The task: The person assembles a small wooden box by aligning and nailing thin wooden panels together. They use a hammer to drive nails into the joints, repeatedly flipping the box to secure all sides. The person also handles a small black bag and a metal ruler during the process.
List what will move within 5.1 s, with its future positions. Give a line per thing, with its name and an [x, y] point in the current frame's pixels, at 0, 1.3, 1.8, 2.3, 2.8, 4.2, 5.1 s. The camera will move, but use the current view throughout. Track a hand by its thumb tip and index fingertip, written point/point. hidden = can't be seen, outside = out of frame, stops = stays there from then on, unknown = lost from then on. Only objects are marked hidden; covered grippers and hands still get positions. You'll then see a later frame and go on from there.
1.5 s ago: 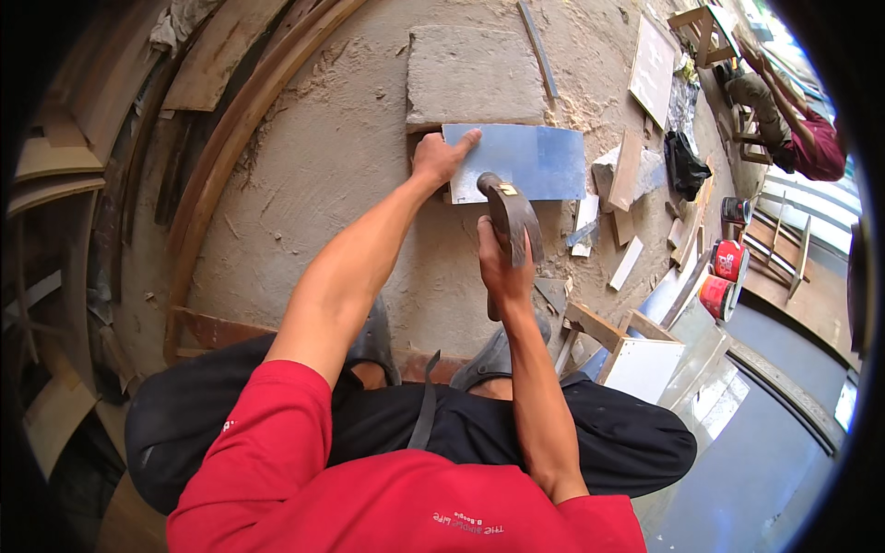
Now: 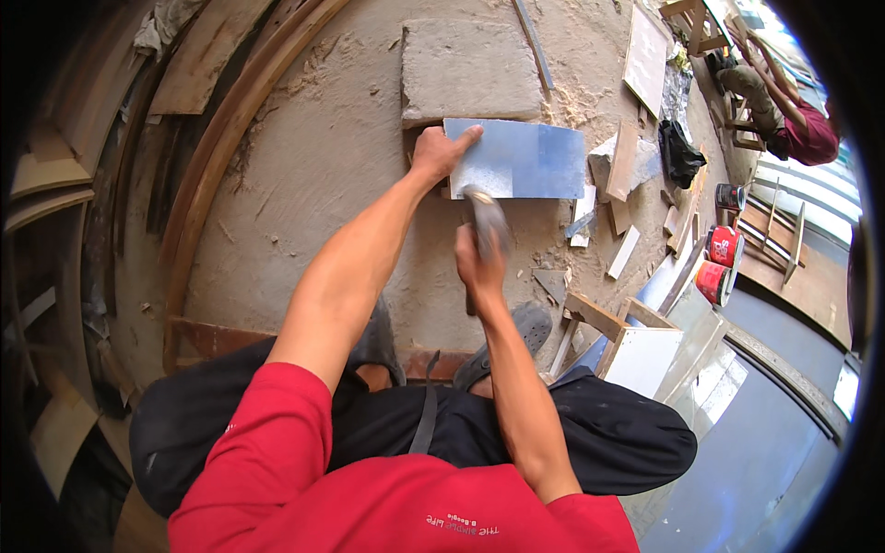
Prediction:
claw hammer with wooden handle: [483, 246] [508, 265] [545, 279] stops
L-shaped assembly of glossy panel and wooden side: [514, 160] [506, 159] [562, 135] [623, 132] [660, 157] [650, 120] [682, 145]
left hand: [480, 133]/[463, 147] [461, 120]/[443, 139] [492, 115]/[508, 131] [593, 161]/[601, 174] [635, 98]/[671, 122] [671, 110]/[609, 86] [676, 97]/[657, 93]
right hand: [474, 224]/[472, 228] [492, 261]/[496, 252] [541, 247]/[546, 229] [639, 174]/[639, 134] [668, 182]/[667, 145] [633, 181]/[640, 143] [733, 166]/[708, 151]

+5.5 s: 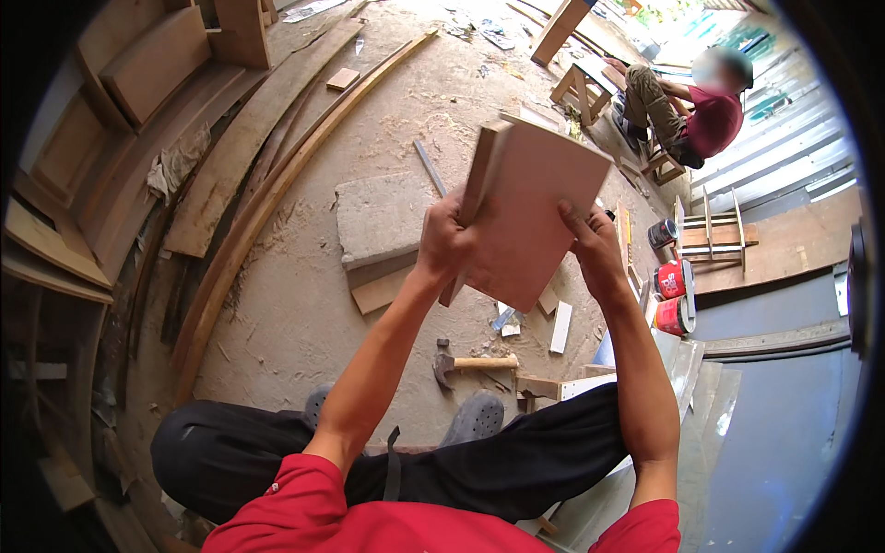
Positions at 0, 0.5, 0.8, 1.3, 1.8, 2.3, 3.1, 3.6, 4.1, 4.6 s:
L-shaped assembly of glossy panel and wooden side: [526, 214] [529, 221] [523, 242] [553, 247] [529, 227] [498, 227] [520, 246] [506, 235] [463, 247] [426, 268]
left hand: [493, 202]/[493, 201] [505, 197]/[486, 198] [502, 207]/[489, 206] [533, 232]/[519, 238] [503, 196]/[506, 217] [463, 194]/[477, 213] [488, 209]/[499, 221] [490, 223]/[467, 220] [485, 261]/[434, 234] [420, 256]/[403, 237]
right hand: [564, 205]/[550, 202] [554, 231]/[548, 218] [556, 227]/[551, 221] [611, 202]/[593, 202] [501, 267]/[522, 219] [476, 321]/[466, 288] [559, 228]/[568, 231] [495, 269]/[501, 261] [465, 304]/[468, 283] [469, 290]/[464, 294]

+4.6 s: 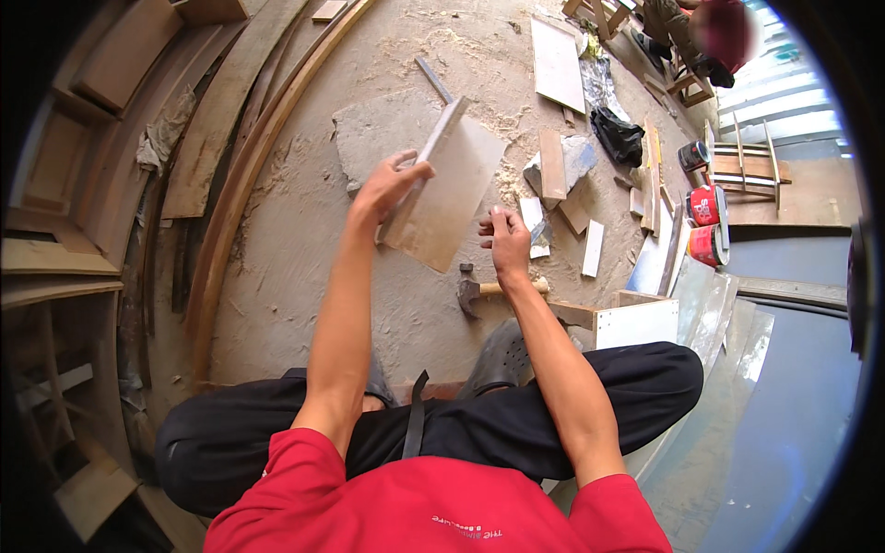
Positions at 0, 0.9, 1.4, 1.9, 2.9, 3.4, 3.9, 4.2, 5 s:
L-shaped assembly of glossy panel and wooden side: [442, 187] [332, 221] [367, 201] [426, 206] [411, 221] [398, 224] [412, 221] stops
narrow laminated plywood strip: [409, 206] [420, 200] [469, 198] [482, 219] [462, 230] [434, 231] [454, 228] stops
left hand: [433, 174]/[414, 157] [289, 229]/[313, 222] [329, 207]/[341, 204] [402, 205]/[388, 188] [390, 215]/[377, 207] [393, 218]/[374, 203] stops
right hand: [493, 209]/[487, 214] [431, 223]/[414, 195] [474, 221]/[480, 186] [469, 213]/[486, 211] [443, 220]/[445, 219] [426, 226]/[448, 218] [437, 226]/[453, 222] [433, 225]/[453, 218] [438, 233]/[450, 225]

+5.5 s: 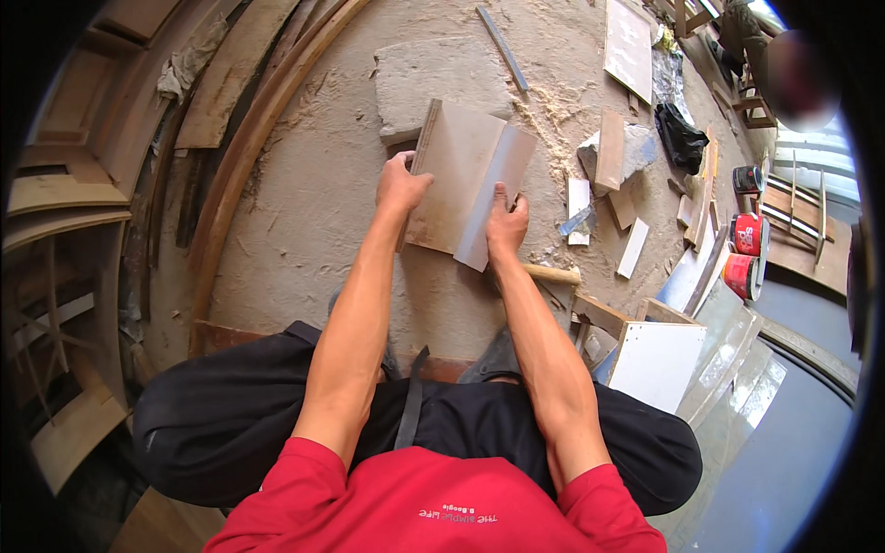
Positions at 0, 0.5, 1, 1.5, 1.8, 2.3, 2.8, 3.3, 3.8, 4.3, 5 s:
left hand: [428, 178]/[413, 158] [423, 175]/[414, 157] [441, 173]/[415, 157] [475, 185]/[428, 160] [488, 195]/[450, 158] [475, 184]/[449, 156] [469, 179]/[447, 155] [460, 171]/[438, 155] [441, 166]/[434, 160] [449, 170]/[411, 162] [443, 145]/[430, 159]
right hand: [493, 183]/[507, 195] [501, 187]/[495, 186] [496, 191]/[494, 192] [501, 186]/[497, 183] [498, 187]/[498, 182] [491, 186]/[497, 187] [488, 189]/[493, 192] [486, 189]/[493, 195] [483, 188]/[493, 199] [498, 172]/[481, 175] [508, 152]/[492, 153]

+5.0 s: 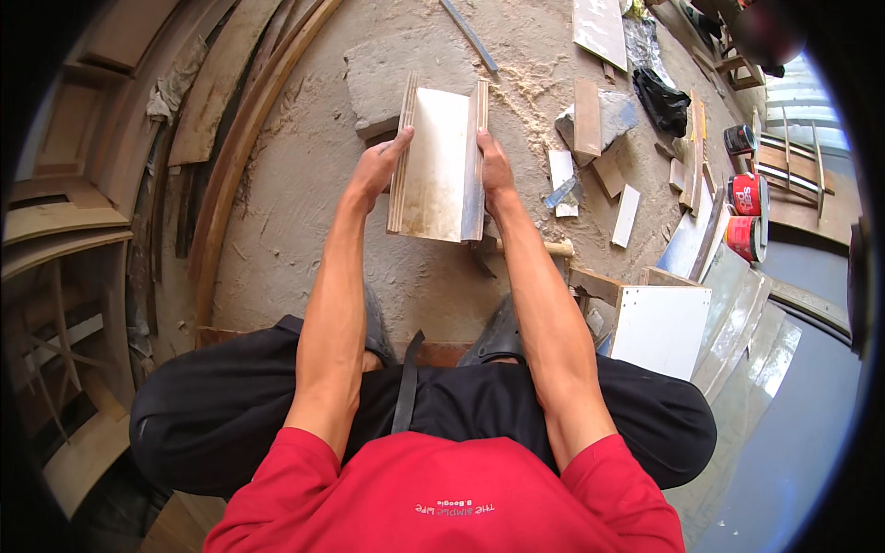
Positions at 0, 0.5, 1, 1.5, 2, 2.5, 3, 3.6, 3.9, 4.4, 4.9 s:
L-shaped assembly of glossy panel and wooden side: [431, 163] [441, 165] [444, 155] [446, 153] [442, 142] [442, 134] [455, 121] [450, 116] [466, 144] [457, 139] [440, 162]
narrow laminated plywood strip: [476, 160] [485, 160] [488, 152] [489, 151] [488, 142] [492, 133] [500, 122] [475, 134] [455, 158] [440, 177] [412, 218]
left hand: [413, 129]/[407, 147] [414, 128]/[420, 150] [410, 124]/[420, 138] [409, 126]/[422, 137] [406, 125]/[418, 129] [414, 122]/[422, 127] [441, 102]/[432, 111] [370, 62]/[428, 91] [403, 110]/[394, 138] [387, 145]/[393, 155] [381, 186]/[384, 194]
right hand: [482, 131]/[469, 135] [490, 127]/[476, 136] [493, 121]/[479, 131] [493, 119]/[478, 128] [493, 110]/[480, 116] [491, 109]/[494, 100] [489, 107]/[518, 92] [448, 159]/[466, 110] [445, 191]/[434, 149] [453, 181]/[431, 162] [439, 203]/[418, 188]

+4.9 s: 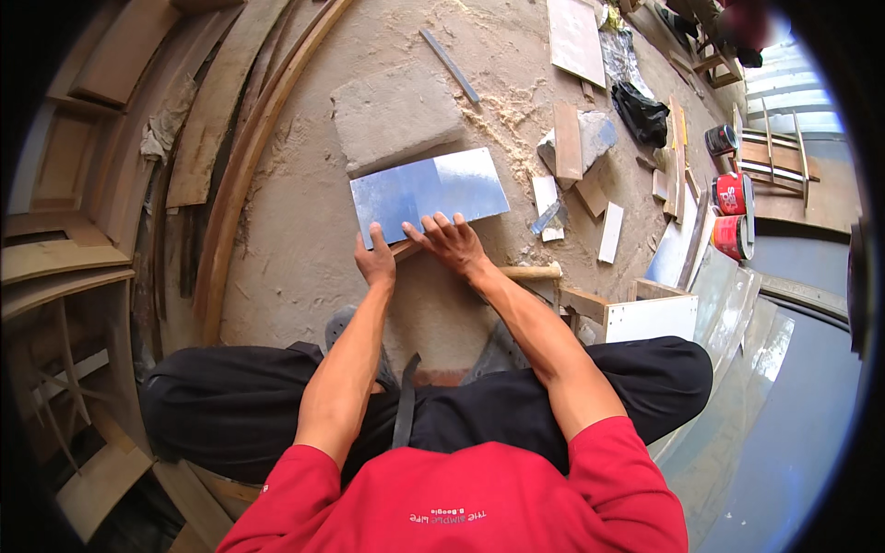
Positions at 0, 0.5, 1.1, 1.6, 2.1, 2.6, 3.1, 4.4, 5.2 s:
narrow laminated plywood strip: [405, 252] [411, 254] [424, 230] [428, 228] [438, 225] [438, 224] [438, 225] hidden hidden
right hand: [429, 235]/[409, 223] [492, 186]/[506, 186] [484, 166]/[483, 164] [487, 182]/[489, 182] [502, 192]/[502, 193] [502, 188]/[503, 203] [501, 192]/[505, 210] stops

